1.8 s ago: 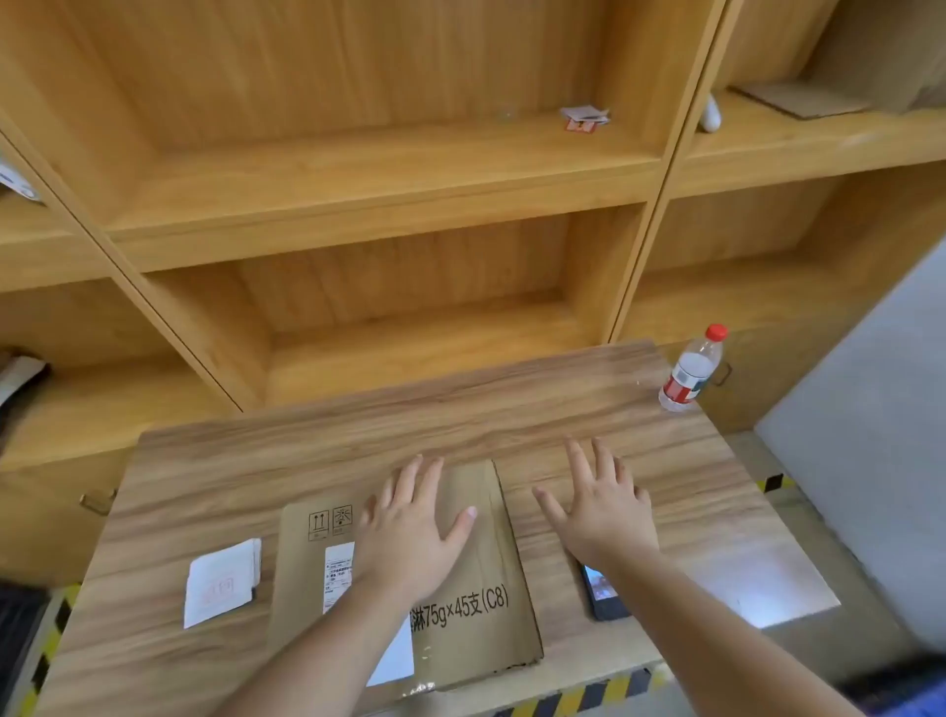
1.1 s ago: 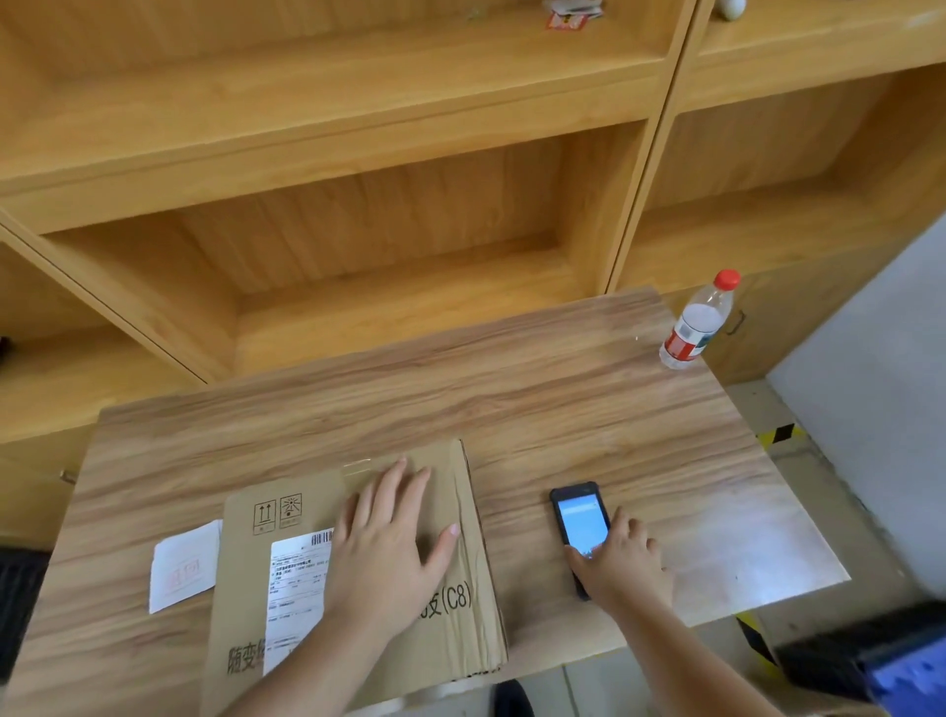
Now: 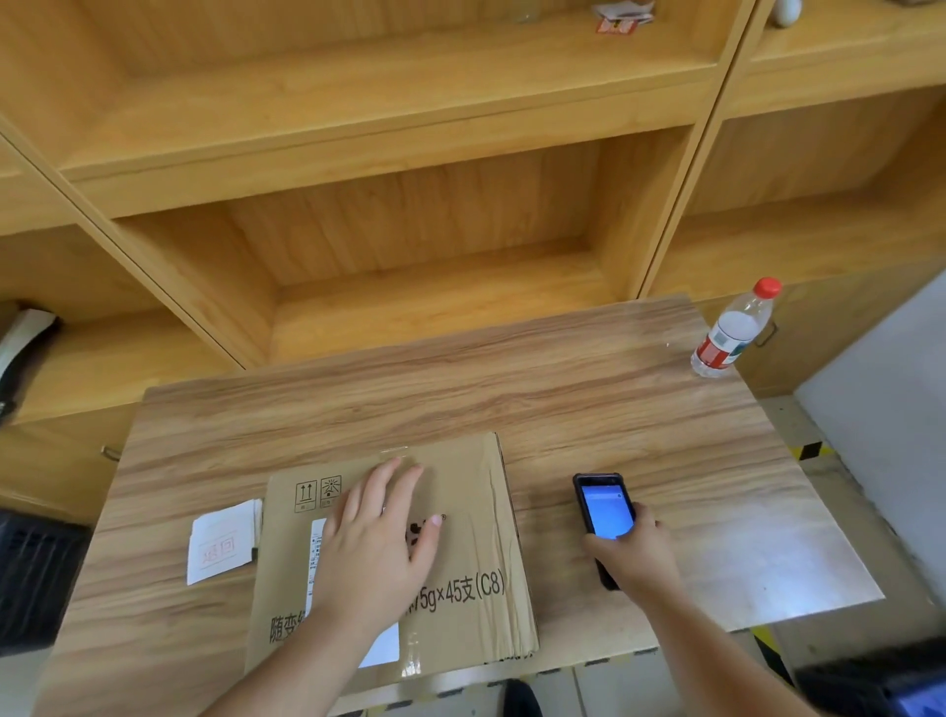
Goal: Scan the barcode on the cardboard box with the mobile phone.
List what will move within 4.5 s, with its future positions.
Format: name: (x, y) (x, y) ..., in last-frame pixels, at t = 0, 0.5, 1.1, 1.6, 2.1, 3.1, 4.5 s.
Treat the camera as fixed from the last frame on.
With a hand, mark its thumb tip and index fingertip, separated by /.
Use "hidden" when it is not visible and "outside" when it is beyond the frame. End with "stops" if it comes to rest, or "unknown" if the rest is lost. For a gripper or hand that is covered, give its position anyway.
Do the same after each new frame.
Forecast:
black mobile phone: (608, 520) (498, 463) (266, 627) (250, 662) (242, 677) (300, 635) (600, 539)
left hand: (431, 517)/(416, 473) (350, 511)/(341, 461) (218, 577)/(213, 519) (187, 594)/(182, 542) (184, 603)/(181, 550) (217, 604)/(210, 559) (376, 549)/(369, 512)
right hand: (588, 542)/(622, 514) (500, 502)/(528, 431) (384, 540)/(308, 521) (348, 549)/(286, 548) (342, 558)/(274, 561) (401, 550)/(332, 525) (581, 549)/(629, 540)

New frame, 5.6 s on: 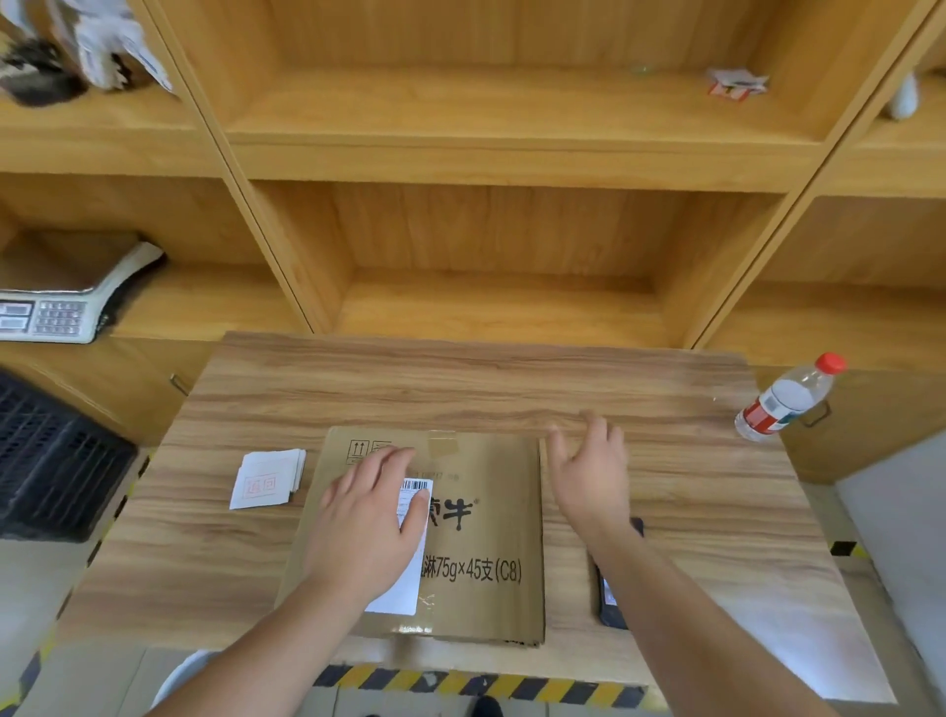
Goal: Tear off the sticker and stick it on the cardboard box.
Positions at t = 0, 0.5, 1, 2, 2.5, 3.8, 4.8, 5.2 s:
white sticker with red stamp: (265, 480) (265, 480) (265, 480) (260, 481) (236, 443) (417, 417) (452, 441) (428, 465)
left hand: (415, 489)/(410, 453) (237, 494)/(231, 458) (172, 494)/(171, 468) (225, 526)/(234, 499) (201, 483)/(217, 502) (353, 450)/(363, 456) (384, 469)/(393, 477) (368, 432)/(378, 439)
right hand: (555, 428)/(584, 418) (294, 433)/(325, 398) (246, 463)/(264, 433) (279, 494)/(275, 501) (249, 460)/(239, 471) (431, 429)/(419, 426) (471, 451)/(457, 444) (446, 468)/(431, 477)

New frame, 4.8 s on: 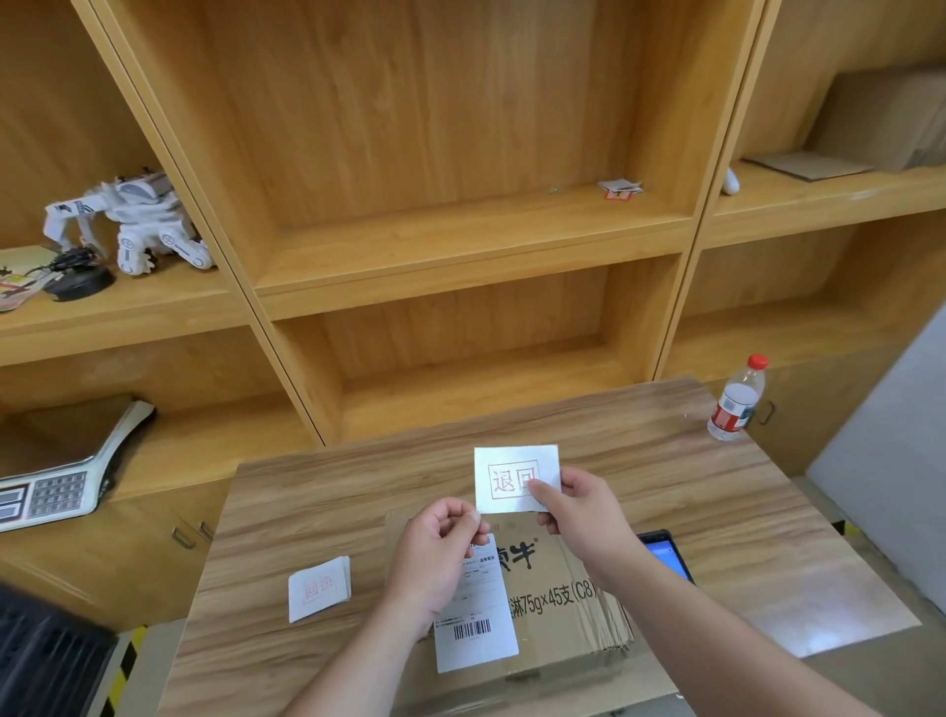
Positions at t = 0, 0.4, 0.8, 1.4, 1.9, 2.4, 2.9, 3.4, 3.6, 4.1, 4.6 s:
white sticker with red stamp: (517, 479) (504, 503) (508, 510) (484, 507) (466, 506) (455, 491) (433, 519) (413, 522) (400, 530) (405, 533) (440, 506)
white sticker backing paper: hidden hidden hidden hidden hidden (446, 497) (386, 555) (308, 673) (315, 664) (333, 657) (318, 654)
left hand: (472, 514)/(481, 519) (451, 488)/(461, 491) (455, 510)/(464, 518) (468, 509)/(477, 515) (466, 500)/(478, 507) (411, 510)/(422, 515) (324, 582)/(336, 593) (276, 655)/(278, 676) (286, 662)/(282, 679) (291, 637)/(295, 650) (467, 531)/(446, 517)
right hand: (536, 480)/(524, 479) (524, 497)/(514, 508) (526, 501)/(518, 511) (496, 492)/(491, 488) (481, 494)/(474, 508) (498, 482)/(487, 496) (487, 496)/(477, 513) (456, 509)/(442, 518) (450, 517)/(436, 530) (450, 522)/(436, 531) (474, 501)/(463, 510)

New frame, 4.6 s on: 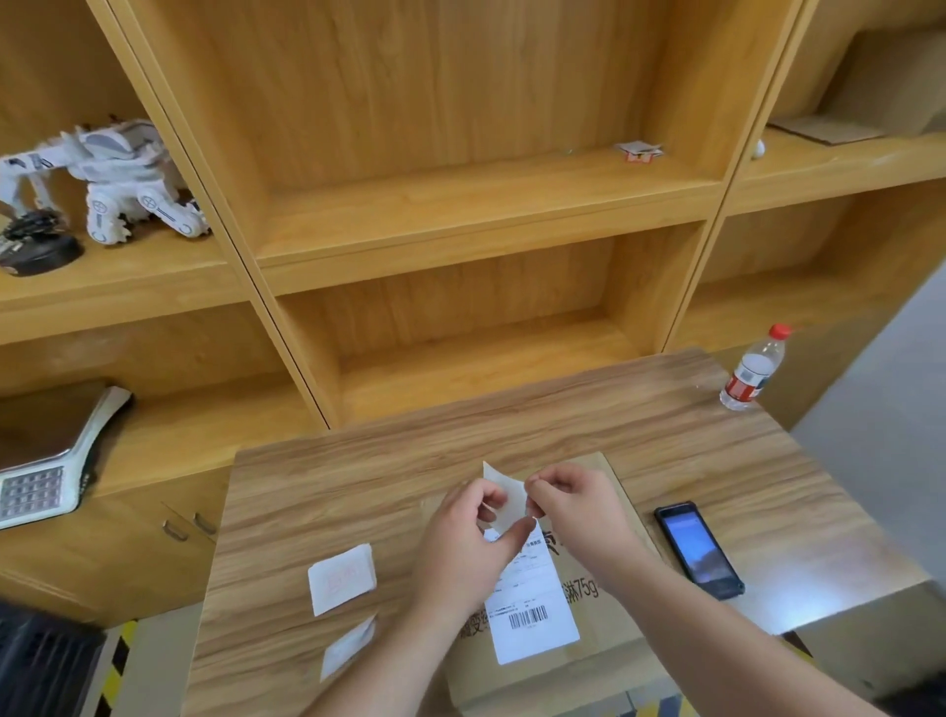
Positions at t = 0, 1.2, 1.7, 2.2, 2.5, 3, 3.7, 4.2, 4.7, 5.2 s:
cardboard box: (540, 584) (540, 584) (540, 584) (540, 584) (540, 584) (540, 584) (540, 584) (540, 584) (545, 575) (535, 556)
white sticker with red stamp: (506, 497) (589, 481) (595, 469) (595, 469) (595, 474) (591, 476) stops
left hand: (533, 521)/(507, 507) (549, 496)/(557, 498) (554, 478)/(564, 483) (551, 482)/(561, 486) (554, 484)/(562, 491) (568, 493)/(556, 468) (582, 507)/(576, 475) (539, 538)/(538, 507) (439, 533)/(423, 539) (423, 501)/(412, 509)
right hand: (536, 488)/(526, 499) (612, 472)/(610, 480) (627, 470)/(623, 482) (627, 470)/(630, 483) (626, 470)/(621, 478) (609, 475)/(596, 450) (623, 510)/(605, 494) (622, 512)/(624, 512) (596, 467)/(607, 466) (607, 421)/(613, 433)

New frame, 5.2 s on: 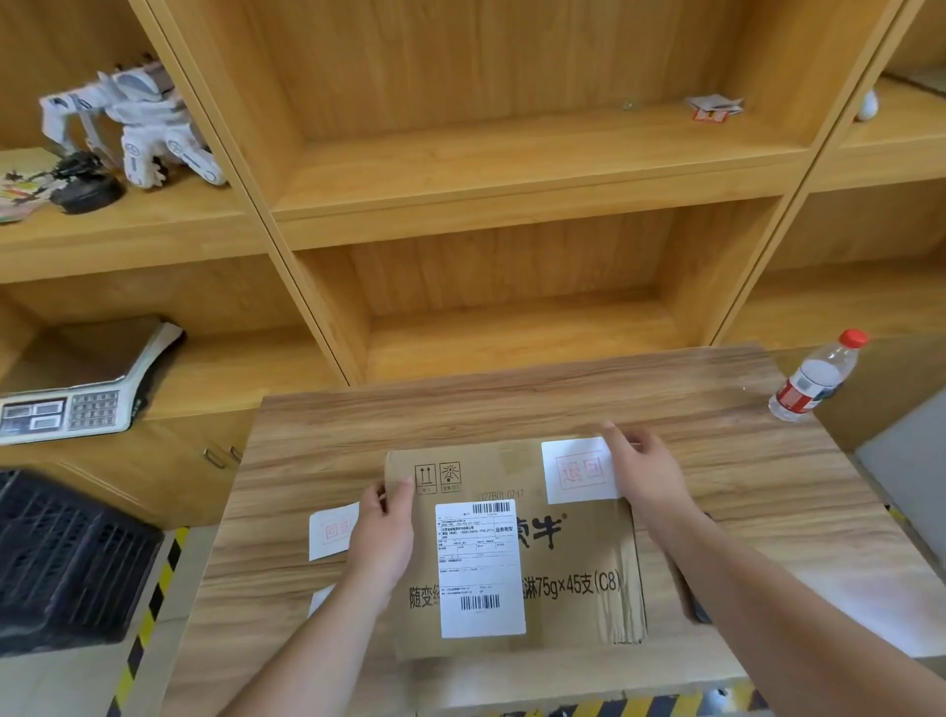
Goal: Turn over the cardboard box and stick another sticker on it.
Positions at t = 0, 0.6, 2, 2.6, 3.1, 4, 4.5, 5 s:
white sticker with red stamp: (333, 531) (333, 531) (333, 531) (333, 531) (345, 530) (326, 526) (311, 470) (402, 444)
left hand: (401, 476)/(395, 481) (411, 566)/(394, 554) (250, 562)/(243, 543) (312, 545)/(312, 530) (332, 554)/(338, 532) (291, 534)/(305, 525) (268, 496)/(285, 473) (323, 436)/(343, 430)
right hand: (609, 420)/(617, 433) (622, 539)/(621, 524) (310, 537)/(335, 516) (354, 544)/(363, 528) (358, 544)/(373, 530) (346, 515)/(342, 533) (336, 461)/(325, 471) (434, 424)/(424, 430)

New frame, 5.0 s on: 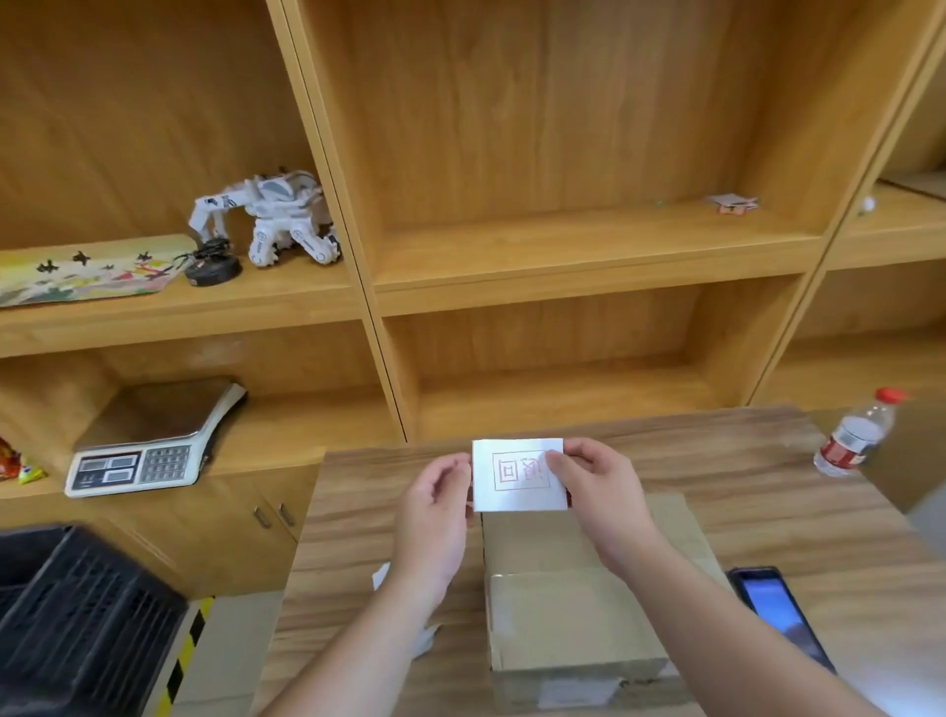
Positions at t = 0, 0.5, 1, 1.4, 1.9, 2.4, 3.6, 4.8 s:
white sticker with red stamp: (519, 475) (594, 509) (630, 529) (634, 530) (623, 523) (582, 482) (581, 538) (588, 548)
left hand: (459, 465)/(477, 459) (532, 490)/(545, 490) (569, 525)/(588, 531) (575, 531)/(590, 537) (570, 524)/(581, 528) (568, 504)/(582, 510) (567, 503)/(584, 510) (573, 513)/(585, 532)
right hand: (552, 456)/(543, 460) (628, 484)/(617, 488) (660, 495)/(643, 497) (665, 495)/(647, 500) (651, 488)/(635, 493) (593, 502)/(587, 510) (594, 510)/(581, 525) (593, 516)/(583, 529)

